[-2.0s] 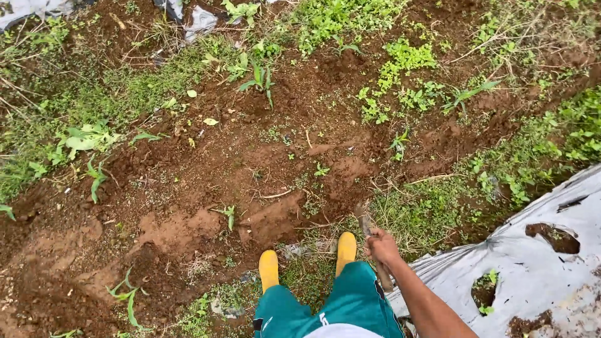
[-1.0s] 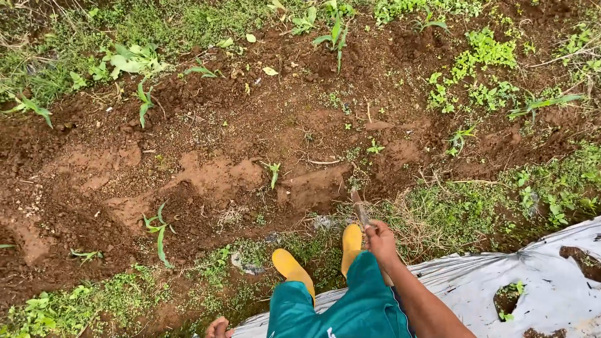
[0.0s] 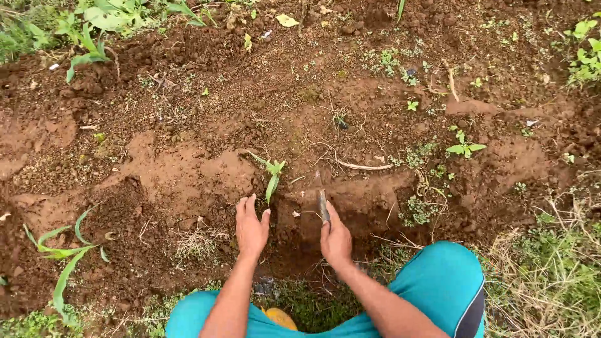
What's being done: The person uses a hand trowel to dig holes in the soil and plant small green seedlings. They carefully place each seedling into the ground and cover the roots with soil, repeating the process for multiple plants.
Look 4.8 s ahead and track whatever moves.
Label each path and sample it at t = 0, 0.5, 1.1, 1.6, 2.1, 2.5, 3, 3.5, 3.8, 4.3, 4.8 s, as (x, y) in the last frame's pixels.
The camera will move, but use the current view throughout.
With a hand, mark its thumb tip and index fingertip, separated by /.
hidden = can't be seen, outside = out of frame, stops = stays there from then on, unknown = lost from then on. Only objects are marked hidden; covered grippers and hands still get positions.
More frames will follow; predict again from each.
wooden-handled knife-like trowel: (325, 212) (325, 212) (327, 171) (328, 166) (321, 170) (326, 207) (284, 231) (254, 212) (262, 213) (286, 234) (331, 223)
left hand: (267, 213)/(254, 197) (260, 198)/(255, 193) (260, 201)/(255, 198) (258, 201)/(255, 199) (260, 205)/(257, 203) (255, 202)/(257, 199) (228, 198)/(222, 193) (232, 200)/(229, 196) (240, 197)/(233, 193) (254, 195)/(246, 184) (267, 197)/(245, 183)
right hand: (327, 228)/(327, 204) (329, 224)/(322, 202) (329, 180)/(324, 159) (332, 175)/(322, 156) (328, 184)/(312, 166) (320, 213)/(316, 202) (289, 248)/(277, 222) (249, 221)/(246, 197) (256, 216)/(262, 193) (290, 248)/(285, 223) (354, 237)/(330, 222)

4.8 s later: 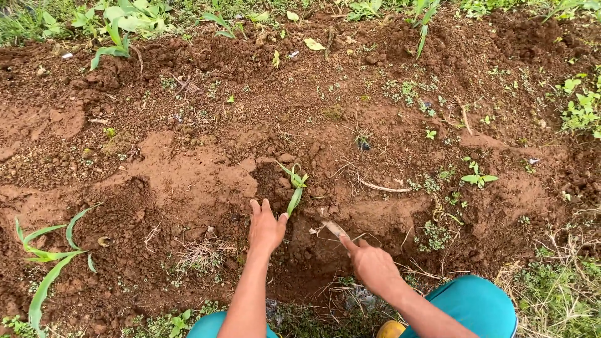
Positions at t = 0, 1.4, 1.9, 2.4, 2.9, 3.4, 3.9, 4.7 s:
wooden-handled knife-like trowel: (351, 247) (340, 182) (345, 174) (350, 189) (364, 206) (363, 214) (355, 209) (359, 193)
right hand: (376, 262)/(349, 245) (340, 178)/(335, 184) (343, 172)/(341, 175) (352, 186)/(351, 191) (362, 206)/(355, 198) (362, 221)/(353, 199) (357, 219)/(346, 200) (366, 211)/(357, 185)

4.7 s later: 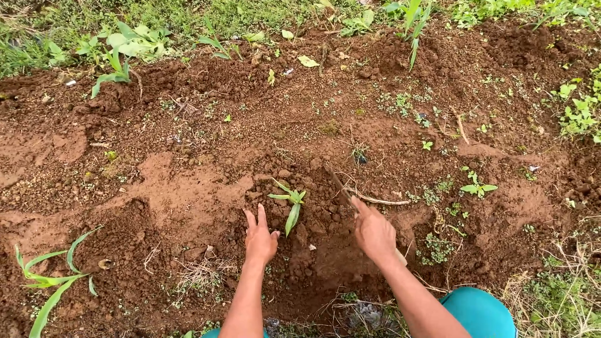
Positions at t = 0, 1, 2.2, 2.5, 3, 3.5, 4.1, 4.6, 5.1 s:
wooden-handled knife-like trowel: (358, 207) (369, 219) (340, 147) (345, 164) (391, 218) (387, 202) stops
small broad-leaved green weed: (478, 188) (478, 188) (478, 188) (478, 188) (478, 188) (476, 178) (494, 183) (448, 198) (494, 188)
curved pale twig: (381, 201) (381, 201) (331, 181) (333, 178) (339, 173) stops
right hand: (365, 225)/(354, 199) (368, 232)/(366, 213) (333, 157)/(345, 153) (340, 176)/(335, 179) (392, 226)/(399, 198) (478, 182)/(492, 168) (496, 186)/(490, 181) (459, 203)/(450, 201) (445, 202)/(433, 201)

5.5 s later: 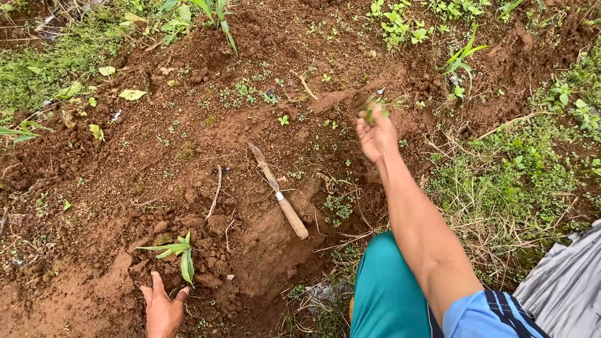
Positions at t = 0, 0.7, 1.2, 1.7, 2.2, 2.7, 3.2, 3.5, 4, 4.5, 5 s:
small broad-leaved green weed: (377, 107) (408, 101) stops
right hand: (373, 113)/(361, 112) (349, 199)/(347, 203) (348, 217)/(346, 221) (350, 226)/(341, 228) (358, 164)/(355, 170) (363, 179)/(355, 187) (311, 169)/(315, 171) (323, 179)/(323, 187) (329, 195)/(336, 190) (331, 188)/(334, 193) (278, 224)/(284, 203)

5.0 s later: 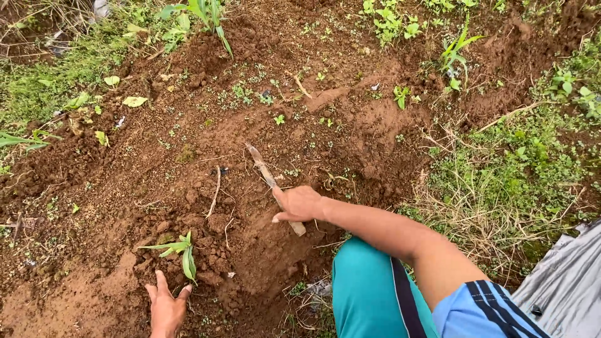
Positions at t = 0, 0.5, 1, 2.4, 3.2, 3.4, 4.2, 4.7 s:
wooden-handled knife-like trowel: (275, 189) (328, 181) (381, 172) (384, 176) (374, 213) (371, 216) (346, 230) (353, 222)
right hand: (275, 221)/(281, 201) (341, 192)/(330, 184) (386, 172)/(387, 186) (384, 176)/(389, 187) (376, 216)/(381, 227) (375, 225)/(380, 237) (366, 226)/(375, 239) (356, 228)/(371, 238)

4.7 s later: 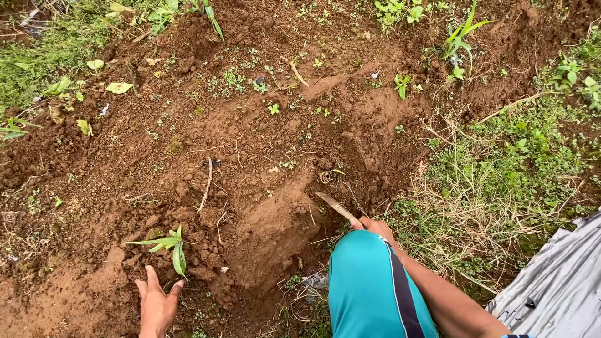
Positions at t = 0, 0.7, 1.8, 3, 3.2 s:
wooden-handled knife-like trowel: (349, 217) (320, 200) (313, 202) (310, 188) (330, 166)
right hand: (352, 223)/(367, 233) (321, 204)/(334, 217) (311, 204)/(325, 223) (309, 187)/(313, 206) (325, 166)/(330, 170)

